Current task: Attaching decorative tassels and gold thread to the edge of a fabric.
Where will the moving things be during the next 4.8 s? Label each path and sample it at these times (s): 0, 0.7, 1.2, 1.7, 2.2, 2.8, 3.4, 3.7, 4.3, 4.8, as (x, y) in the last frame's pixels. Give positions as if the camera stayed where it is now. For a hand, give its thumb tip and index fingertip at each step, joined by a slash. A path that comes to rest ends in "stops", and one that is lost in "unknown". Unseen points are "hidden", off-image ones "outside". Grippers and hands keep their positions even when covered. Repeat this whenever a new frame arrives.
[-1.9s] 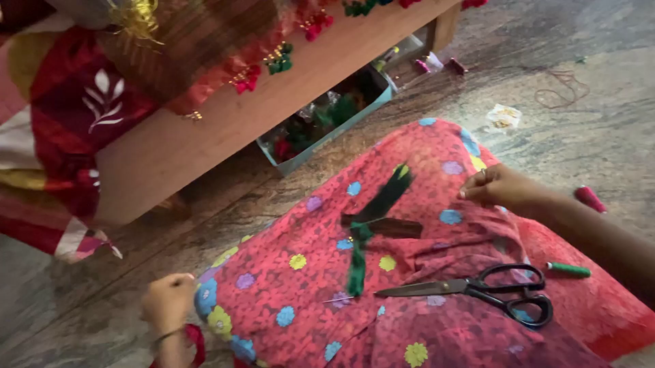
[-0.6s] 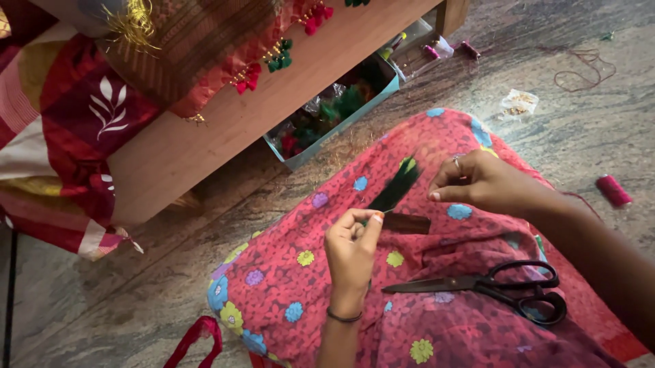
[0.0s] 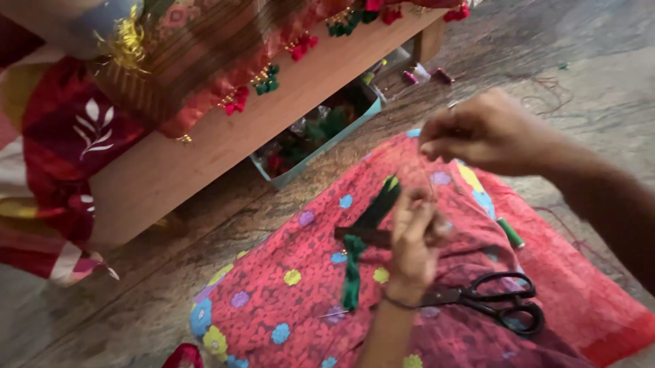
large black-handled scissors: (458, 296) (458, 296) (458, 296) (458, 296) (458, 296) (458, 296) (458, 296) (458, 296) (490, 287) (507, 280)
thin gold thread: (430, 182) (356, 221) (384, 239) (374, 234) (379, 236) (373, 232) (365, 231) (368, 228) hidden hidden
left hand: (425, 202)/(427, 197) (336, 214)/(341, 213) (204, 265)/(206, 262) (230, 266)/(232, 264) (197, 265)/(198, 267) (198, 260)/(198, 258) (200, 267)/(202, 267) (194, 264)/(195, 268) unknown
right hand: (429, 155)/(425, 150) (371, 220)/(355, 231) (457, 225)/(451, 234) (483, 200)/(478, 201) (487, 212)/(482, 210) (436, 223)/(430, 216) (478, 196)/(473, 196) (485, 215)/(480, 207) (515, 327)/(523, 303) (514, 304)/(501, 290)

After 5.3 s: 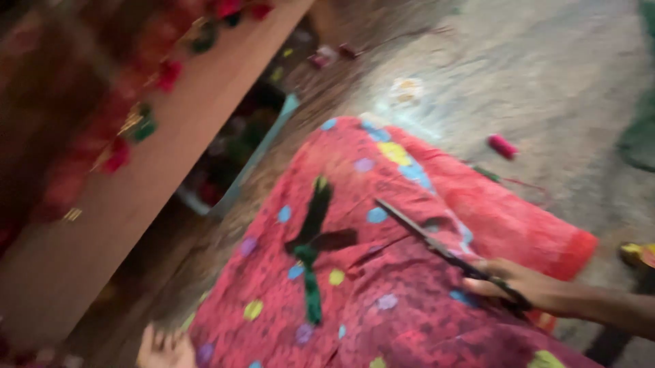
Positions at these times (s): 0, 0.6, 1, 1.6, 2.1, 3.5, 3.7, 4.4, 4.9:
large black-handled scissors: (450, 257) (372, 258) (352, 250) (417, 306) (405, 284) (405, 284) (405, 284) (444, 267) (364, 297)
thin gold thread: hidden (214, 264) (224, 278) hidden hidden (297, 217) (286, 225) (284, 223) (254, 251)
right hand: (466, 285)/(466, 285) (395, 297)/(407, 270) (373, 292)/(392, 261) (457, 299)/(447, 290) (256, 305)/(224, 271) (382, 172)/(369, 161) (415, 270)/(402, 259) (483, 308)/(473, 283) (419, 323)/(407, 332)

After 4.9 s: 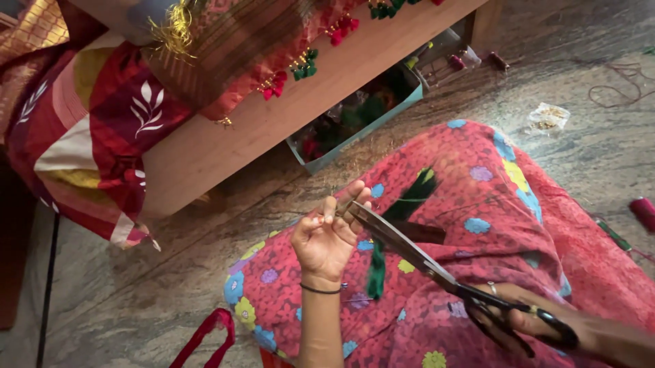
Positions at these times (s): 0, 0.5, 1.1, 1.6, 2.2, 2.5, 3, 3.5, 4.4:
large black-handled scissors: (450, 283) (507, 316) (489, 297) (489, 297) (489, 297) (493, 294) (469, 280) (440, 278) (457, 284)
thin gold thread: (374, 200) (345, 210) (367, 220) (403, 199) (403, 195) (393, 193) (394, 188) (394, 189) (321, 244)
left hand: (316, 218)/(324, 223) (294, 214)/(300, 212) (294, 219)/(300, 219) (366, 225)/(365, 219) (343, 199)/(353, 209) (333, 199)/(341, 208) (329, 200)/(336, 209) (320, 203)/(329, 214) (236, 283)/(245, 277)
right hand: (520, 321)/(485, 331) (557, 355)/(526, 304) (410, 229)/(396, 227) (456, 179)/(455, 190) (498, 233)/(499, 221) (544, 338)/(520, 302) (504, 331)/(491, 296) (469, 324)/(478, 318) (362, 233)/(361, 242)

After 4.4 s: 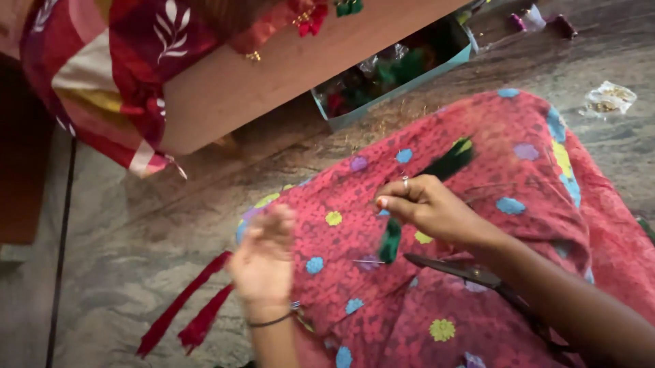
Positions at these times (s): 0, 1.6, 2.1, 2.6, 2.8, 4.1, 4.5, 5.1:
thin gold thread: (338, 210) (415, 224) hidden hidden hidden hidden hidden hidden
small sewing needle: hidden hidden hidden hidden hidden hidden (431, 181) (410, 181)
left hand: (246, 233)/(256, 229) (387, 234)/(391, 217) unknown
right hand: (382, 206)/(379, 215) (444, 253)/(436, 251) outside (537, 175)/(535, 172) (543, 168)/(543, 167) (442, 204)/(442, 203) (437, 190)/(434, 187) (425, 187)/(417, 181)

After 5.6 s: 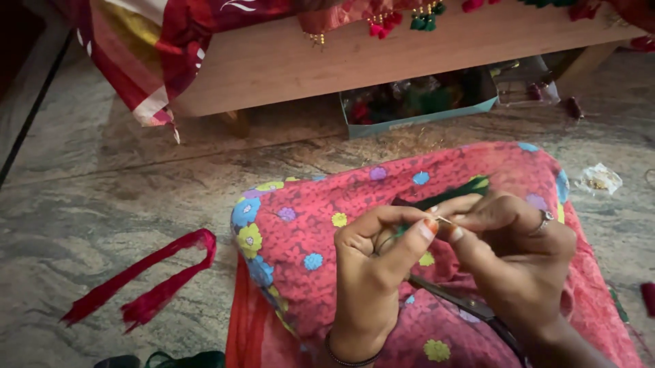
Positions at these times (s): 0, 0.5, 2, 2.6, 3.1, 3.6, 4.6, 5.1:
thin gold thread: (431, 218) (435, 234) (432, 241) (426, 244) (401, 225) (399, 218) hidden hidden
small sewing needle: (444, 220) (446, 236) (440, 246) (437, 247) (421, 233) (426, 223) (482, 196) (484, 200)
left hand: (426, 228)/(429, 218) (427, 242)/(430, 234) (419, 246)/(421, 241) (417, 248)/(424, 240) (389, 225)/(394, 226) (393, 219)/(400, 213) unknown
right hand: (455, 231)/(464, 231) (449, 241)/(477, 252) (441, 247)/(462, 250) (437, 249)/(453, 248) (436, 242)/(450, 250) (442, 232)/(449, 235) (493, 208)/(490, 209) (494, 213)/(492, 213)

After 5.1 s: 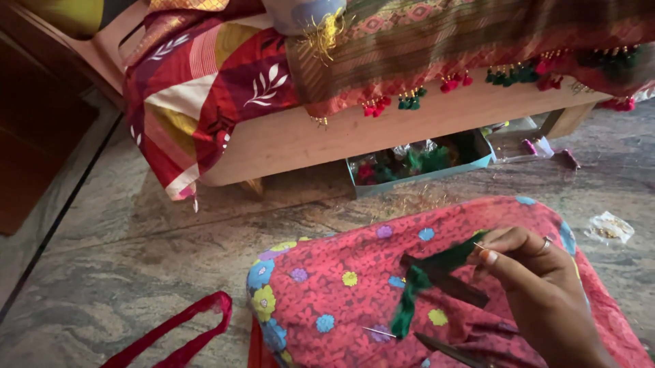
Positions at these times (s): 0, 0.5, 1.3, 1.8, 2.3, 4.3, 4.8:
large black-handled scissors: (457, 354) (457, 354) (457, 354) (523, 367) (555, 341) (515, 360) (515, 360)
thin gold thread: hidden (422, 294) (419, 256) (397, 241) (373, 236) hidden hidden
right hand: (489, 257)/(487, 257) (486, 253)/(484, 255) (506, 255)/(502, 249) outside outside (508, 254)/(508, 243) (515, 251)/(515, 243)

